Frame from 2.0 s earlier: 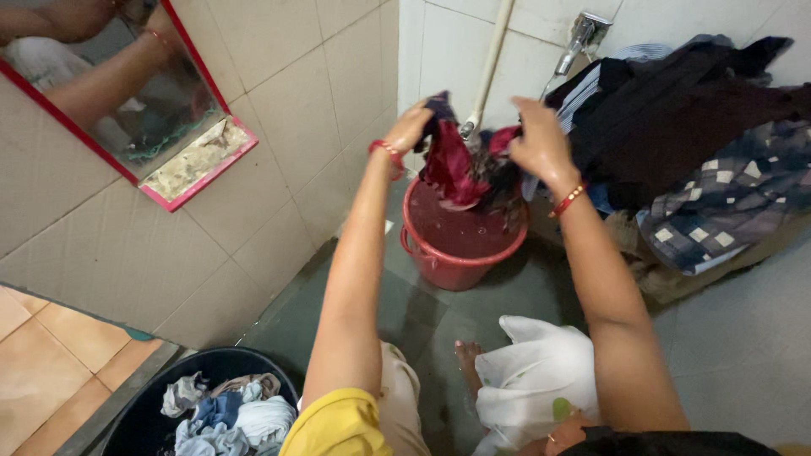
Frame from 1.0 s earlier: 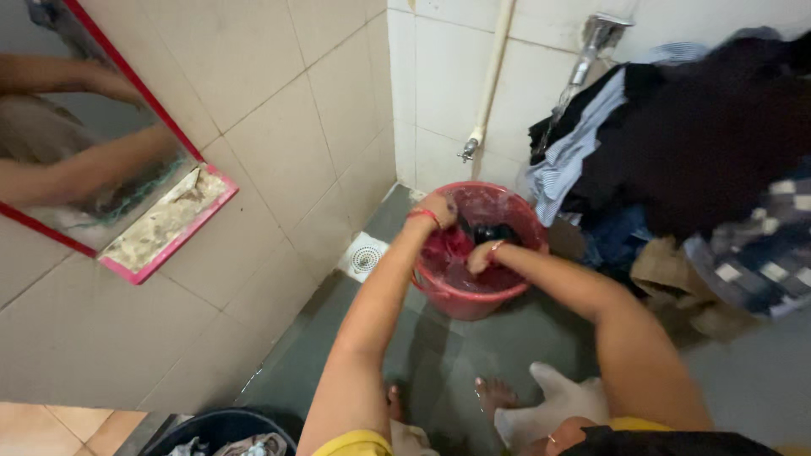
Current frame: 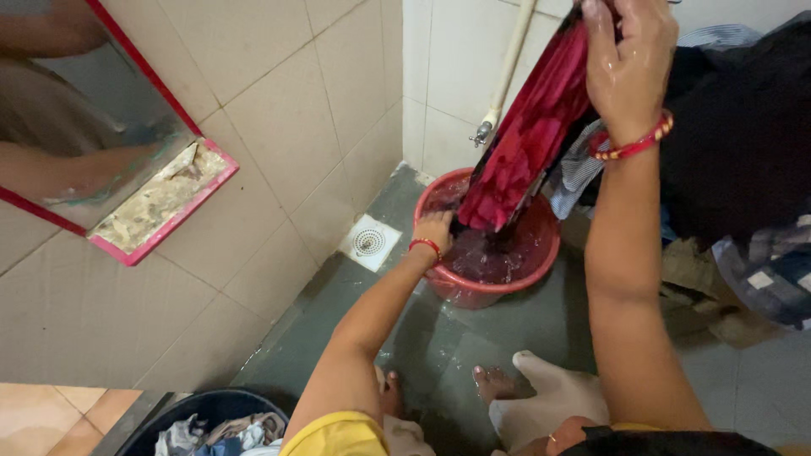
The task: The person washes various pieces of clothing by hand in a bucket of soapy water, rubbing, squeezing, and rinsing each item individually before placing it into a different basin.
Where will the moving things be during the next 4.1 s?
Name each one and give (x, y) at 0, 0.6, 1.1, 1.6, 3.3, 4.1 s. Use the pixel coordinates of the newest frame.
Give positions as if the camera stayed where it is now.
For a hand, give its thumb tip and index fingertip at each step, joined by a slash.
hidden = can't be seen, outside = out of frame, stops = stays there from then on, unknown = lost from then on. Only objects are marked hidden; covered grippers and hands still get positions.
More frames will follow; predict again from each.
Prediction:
red floral garment: (532, 133) (471, 253) (486, 196) (501, 154) (515, 119) (470, 252)
left hand: (449, 233)/(449, 215) (444, 235)/(441, 231) stops
right hand: (584, 16)/(584, 17) (460, 256)/(467, 256) (494, 159)/(484, 162) (525, 142)/(496, 90) unknown

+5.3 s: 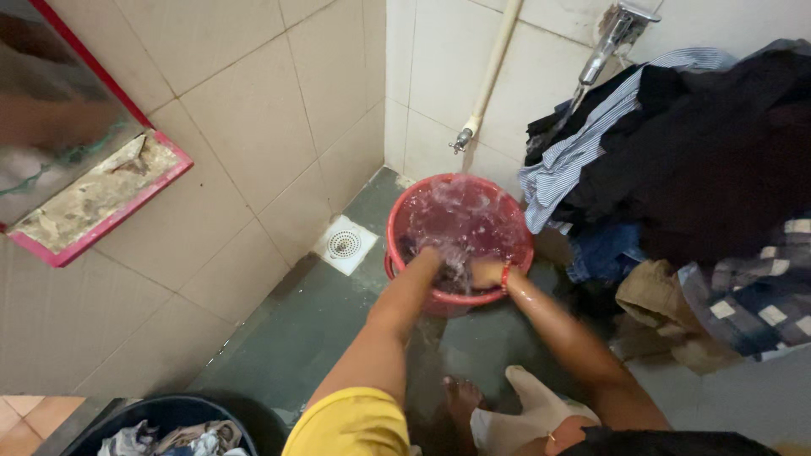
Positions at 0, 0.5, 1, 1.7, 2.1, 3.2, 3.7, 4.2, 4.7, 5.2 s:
red floral garment: (454, 269) (472, 213) (459, 261) (463, 188) (421, 226) (450, 225) (416, 237) outside outside hidden
left hand: (445, 260)/(445, 251) (475, 177)/(487, 154) (442, 257)/(440, 250) (421, 179)/(435, 157) (416, 184)/(439, 192) (470, 259)/(468, 254) (442, 263)/(437, 257) (158, 424)/(159, 414) (238, 368)/(197, 315) (447, 212)/(443, 192)
right hand: (478, 275)/(473, 272) (487, 227)/(480, 220) (476, 236)/(472, 229) (482, 194)/(490, 172) (423, 247)/(404, 218) (425, 211)/(415, 203) (388, 209)/(390, 195) (311, 316)/(308, 279) (349, 289)/(340, 277) (691, 148)/(733, 121)

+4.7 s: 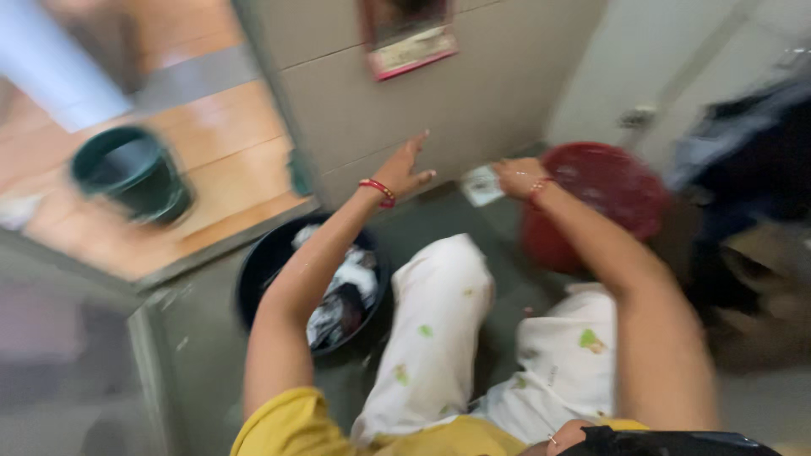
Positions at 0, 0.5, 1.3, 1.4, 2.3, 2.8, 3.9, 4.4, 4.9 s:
dark brown garment: outside outside (684, 150) (642, 173) (579, 199) (597, 200) (604, 167) (597, 183) (583, 220)
left hand: (432, 178)/(424, 135) (607, 147)/(609, 134) (697, 129)/(698, 115) (661, 123)/(654, 130) (557, 224)/(560, 215) (560, 181)/(560, 165) (606, 136)/(596, 132) (603, 162)/(598, 154) (573, 231)/(569, 227)
right hand: (504, 178)/(501, 169) outside (757, 103)/(769, 108) (732, 130)/(736, 138) (589, 227)/(590, 213) (634, 192)/(633, 181) (634, 178)/(643, 165) (619, 195)/(620, 181) (584, 230)/(580, 222)

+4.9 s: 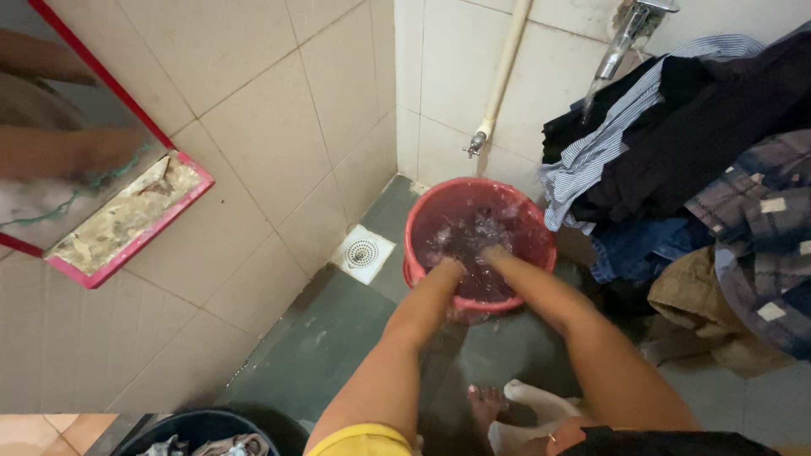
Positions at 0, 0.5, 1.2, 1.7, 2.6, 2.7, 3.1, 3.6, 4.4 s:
dark brown garment: (471, 260) (464, 210) (462, 227) (468, 252) (454, 224) (456, 228) (482, 278) (496, 201) (472, 238)
left hand: (467, 276)/(462, 272) (447, 155)/(445, 149) (454, 263)/(452, 260) (453, 256)/(451, 252) (447, 251)/(450, 239) (448, 263)/(449, 254) (453, 271)/(453, 266) (520, 137)/(514, 88) (488, 239)/(472, 187)
right hand: (477, 269)/(469, 260) (495, 197)/(504, 184) (479, 265)/(477, 258) (482, 259)/(480, 257) (472, 266)/(467, 261) (471, 277)/(466, 270) (471, 278)/(465, 256) (503, 153)/(509, 137) (473, 222)/(475, 221)

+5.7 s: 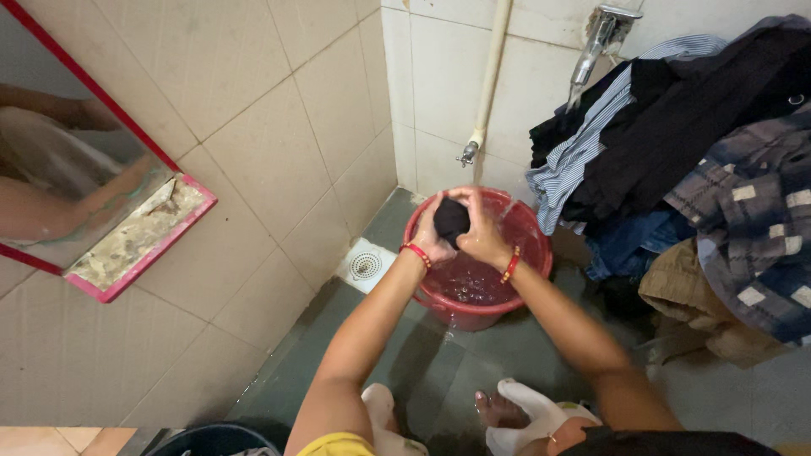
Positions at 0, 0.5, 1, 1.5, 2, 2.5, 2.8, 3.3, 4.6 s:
dark brown garment: (451, 220) (462, 224) (499, 215) (460, 233) (440, 245) (302, 336) outside hidden hidden
black garment: (684, 124) (684, 124) (684, 124) (684, 124) (684, 124) hidden hidden hidden (635, 160)
left hand: (442, 196)/(462, 204) (455, 189)/(469, 192) (500, 209)/(510, 206) (481, 263)/(481, 251) (457, 280)/(457, 274) (305, 381)/(308, 352) outside (285, 390)/(241, 354) (500, 164)/(501, 172)
right hand: (464, 229)/(456, 186) (443, 248)/(459, 218) (490, 184)/(469, 178) (445, 245)/(431, 234) (419, 251)/(413, 242) (305, 296)/(299, 303) (296, 358)/(306, 330) (357, 334)/(358, 306) (656, 59)/(653, 61)

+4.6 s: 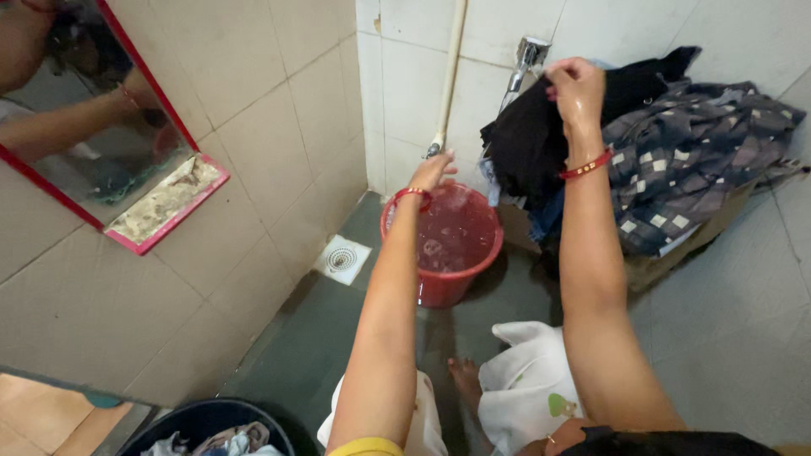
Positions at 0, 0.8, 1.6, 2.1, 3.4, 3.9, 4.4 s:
black garment: (539, 133) (456, 191) (458, 179) (438, 203) (432, 256) stops
left hand: (451, 153)/(453, 163) (447, 163)/(444, 164) (454, 160)/(453, 166) (406, 194)/(401, 177) (420, 246)/(417, 243) (420, 240)/(416, 239) (420, 234)/(417, 234)
right hand: (551, 70)/(550, 71) (498, 114)/(493, 117) (505, 100)/(504, 99) (457, 224)/(466, 215) (434, 253)/(435, 240) (432, 242)/(434, 230) (437, 232)/(439, 219)

